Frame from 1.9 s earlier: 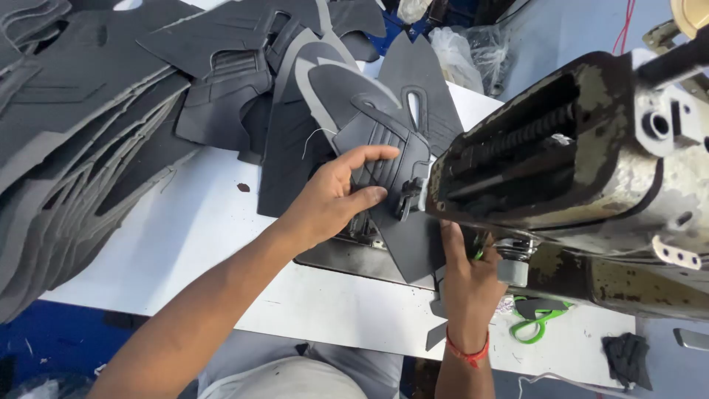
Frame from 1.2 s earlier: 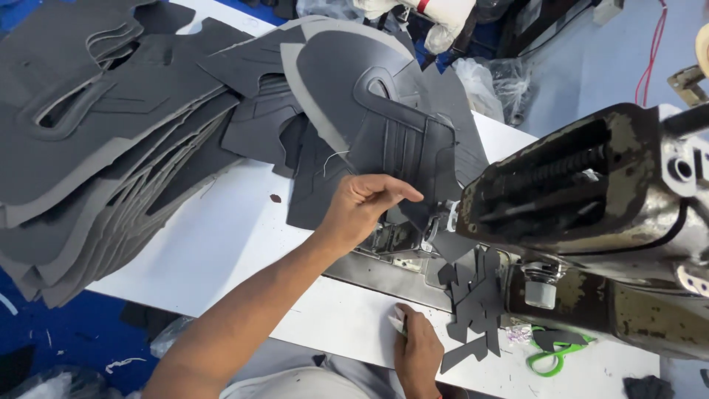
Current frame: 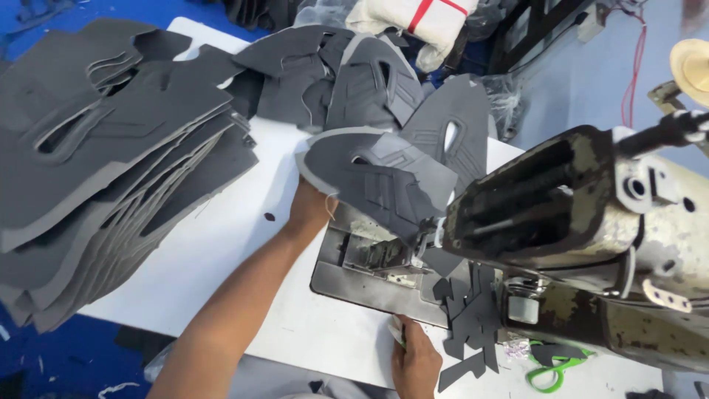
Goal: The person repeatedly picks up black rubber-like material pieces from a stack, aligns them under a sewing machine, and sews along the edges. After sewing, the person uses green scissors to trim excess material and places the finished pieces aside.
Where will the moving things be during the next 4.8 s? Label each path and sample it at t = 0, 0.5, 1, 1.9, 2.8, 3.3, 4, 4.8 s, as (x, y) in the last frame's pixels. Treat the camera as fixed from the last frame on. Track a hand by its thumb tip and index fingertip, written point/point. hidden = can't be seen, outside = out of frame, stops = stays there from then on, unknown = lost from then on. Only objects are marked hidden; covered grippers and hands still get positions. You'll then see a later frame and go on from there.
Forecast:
green thread snips: (398, 332) (397, 333) (489, 332) (493, 367) (466, 386) outside (420, 398) (454, 361)
black shoe upper: (78, 127) (78, 127) (78, 127) (106, 130) (81, 148) (383, 358) (372, 354) (382, 351)
small black strip: hidden hidden hidden (461, 345) (436, 362) (424, 398) (381, 382) hidden
left hand: (342, 178)/(328, 157) (336, 160)/(338, 143) (327, 375)/(327, 364) (131, 150)/(121, 105) (102, 206)/(69, 176) (375, 362)/(364, 369) (378, 368)/(356, 373) (373, 360)/(361, 360)
right hand: (400, 342)/(402, 317) (401, 345)/(402, 317) (478, 317)/(483, 315) (471, 355)/(478, 347) (437, 369)/(440, 364) outside/(455, 393) (393, 377)/(398, 360) (426, 350)/(434, 326)

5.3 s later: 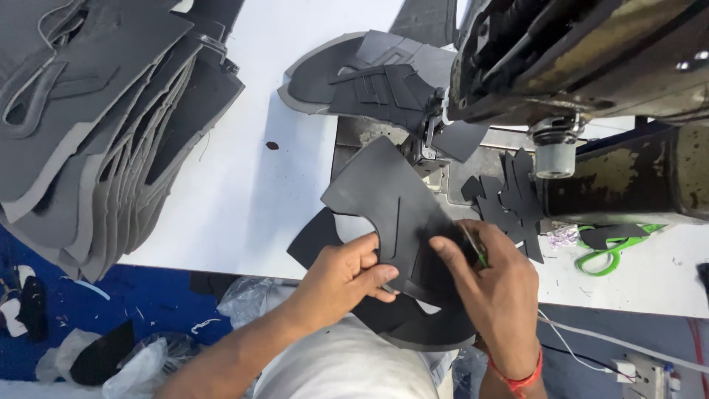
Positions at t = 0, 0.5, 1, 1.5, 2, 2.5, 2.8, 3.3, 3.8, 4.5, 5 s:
green thread snips: (476, 250) (474, 205) (474, 181) (484, 176) (501, 185) hidden hidden hidden hidden (476, 182) (572, 256)
black shoe upper: (366, 86) (366, 86) (366, 86) (366, 86) (366, 86) (366, 86) (366, 86) (366, 86) (366, 86) (321, 96) (319, 167)
black shoe upper: (393, 244) (400, 218) (396, 194) (398, 173) (401, 165) (422, 153) (417, 148) (419, 145) (427, 174) (405, 129) (370, 143)
left hand: (392, 269)/(373, 273) (399, 248)/(384, 243) (399, 219)/(384, 215) (401, 196)/(396, 190) (405, 187)/(406, 169) (416, 151)/(400, 147) (417, 130)/(397, 125) (420, 120)/(407, 113) (451, 58)/(421, 11) (361, 136)/(343, 144) (422, 238)/(417, 230)
right hand: (439, 240)/(461, 223) (419, 203)/(475, 196) (420, 176)/(478, 166) (428, 175)/(484, 149) (449, 176)/(495, 177) (507, 143)/(474, 114) (487, 130)/(497, 100) (484, 125)/(496, 95) (500, 121)/(517, 105) (433, 170)/(441, 169) (525, 220)/(535, 220)

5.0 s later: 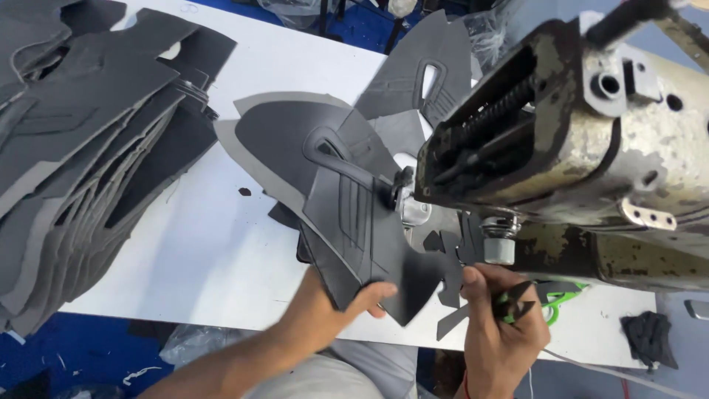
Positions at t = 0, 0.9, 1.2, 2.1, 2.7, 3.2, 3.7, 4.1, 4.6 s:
green thread snips: (512, 305) (365, 288) (389, 267) (445, 217) (432, 216) (442, 244) (470, 233) hidden hidden
black shoe upper: (288, 211) (236, 264) (228, 267) (249, 108) stops
black shoe upper: (338, 194) (334, 191) (334, 191) (344, 210) (344, 174) (365, 182) (372, 172) (372, 154) (353, 135)
left hand: (383, 285)/(378, 275) (291, 278)/(279, 257) (268, 335)/(252, 297) (381, 212)/(371, 193) (376, 173)/(389, 159) (362, 238)/(348, 175) (375, 199)/(381, 162) (376, 180)/(380, 142) (365, 179)/(370, 145)
right hand: (473, 270)/(482, 270) (341, 288)/(369, 267) (327, 274)/(350, 266) (414, 216)/(440, 188) (393, 226)/(416, 196) (407, 237)/(437, 244) (434, 218)/(441, 221) (463, 201)/(446, 177) (467, 243)/(470, 249)

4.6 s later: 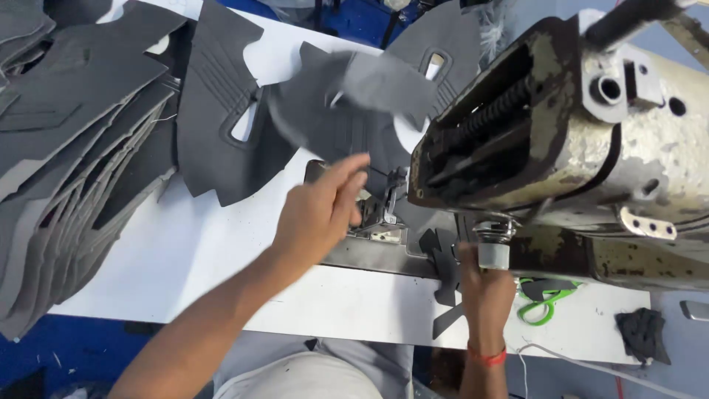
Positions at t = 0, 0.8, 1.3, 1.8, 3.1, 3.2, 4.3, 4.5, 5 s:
green thread snips: hidden (487, 287) (478, 311) (500, 323) (410, 325) (408, 324) (430, 305) (437, 289) (433, 251)
black shoe upper: (44, 111) (44, 111) (41, 121) hidden (353, 281) (353, 281) (361, 291) (363, 289) (366, 267)
small black strip: hidden (457, 294) (445, 302) (456, 308) (368, 327) (366, 327) hidden hidden hidden
left hand: (364, 186)/(369, 151) (200, 218)/(201, 160) (84, 132)/(39, 78) unknown
right hand: (469, 247)/(471, 252) (466, 274)/(477, 273) (452, 308)/(462, 294) (467, 308)/(475, 302) (379, 316)/(383, 302) (379, 316)/(384, 303) (392, 298)/(425, 287) (388, 288)/(432, 273) (385, 254)/(435, 238)

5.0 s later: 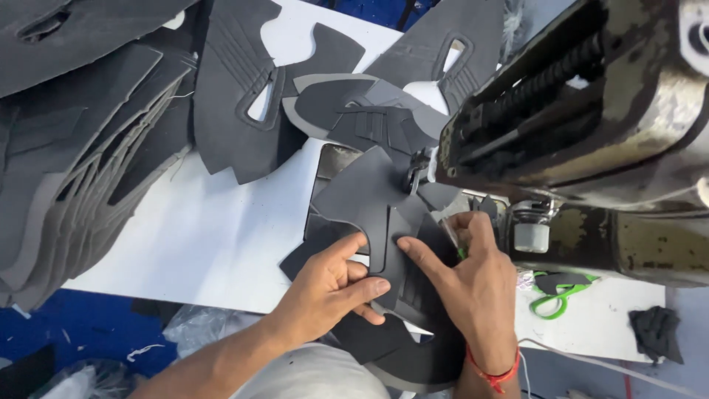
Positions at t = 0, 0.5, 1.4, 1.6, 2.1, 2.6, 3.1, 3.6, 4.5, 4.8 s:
green thread snips: (455, 242) (468, 211) (481, 238) (483, 237) (500, 209) hidden hidden hidden (437, 271) (397, 249)
black shoe upper: (360, 116) (360, 116) (360, 116) (360, 116) (360, 116) (360, 116) (360, 116) (360, 116) (325, 124) (302, 116)
black shoe upper: (382, 255) (397, 213) (397, 201) (396, 194) (421, 172) (426, 171) (424, 174) (424, 191) (354, 194) (354, 194)
left hand: (384, 280)/(378, 262) (391, 238)/(392, 207) (391, 237)/(392, 199) (390, 232)/(393, 205) (401, 201)/(399, 187) (412, 171)/(402, 160) (414, 163)/(405, 155) (455, 97)/(441, 52) (368, 141)/(378, 142) (301, 95)/(286, 130)
right hand: (405, 243)/(457, 229) (413, 204)/(468, 187) (435, 227)/(477, 222) (435, 225)/(479, 220) (476, 204)/(454, 175) (469, 172)/(484, 145) (476, 170)/(480, 145) (483, 168)/(497, 143) (437, 268)/(441, 266) (364, 246)/(403, 231)

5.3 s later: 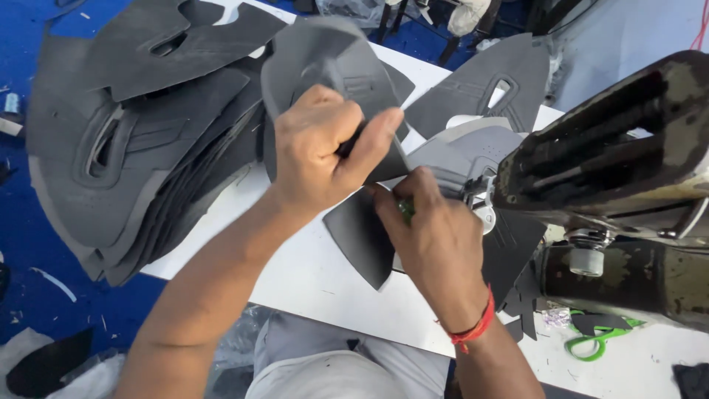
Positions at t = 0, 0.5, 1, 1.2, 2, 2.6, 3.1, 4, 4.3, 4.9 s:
green thread snips: (403, 206) (478, 258) (490, 240) (505, 252) (514, 237) (520, 230) (526, 224) (519, 270) (527, 250) hidden
black shoe upper: (327, 89) (344, 98) stops
black shoe upper: (460, 177) (439, 187) (440, 186) (435, 187) (419, 209) (429, 221) (430, 193) (437, 186) (442, 169) (440, 144)
left hand: (391, 106)/(349, 141) (418, 177)/(396, 162) (421, 203)/(419, 195) (419, 232)/(423, 227) (449, 206)/(445, 182) (455, 222)/(446, 207) (456, 188)/(465, 178) (442, 215)/(450, 178) (447, 196)/(456, 161) (458, 155)/(466, 121)
right hand: (373, 197)/(404, 199) (452, 249)/(439, 249) (463, 222)/(452, 224) (490, 233)/(484, 227) (473, 235)/(503, 223) (493, 218)/(503, 192) (479, 222)/(503, 202) (481, 252)/(497, 245) (496, 224)/(504, 225) (500, 224)/(499, 205)

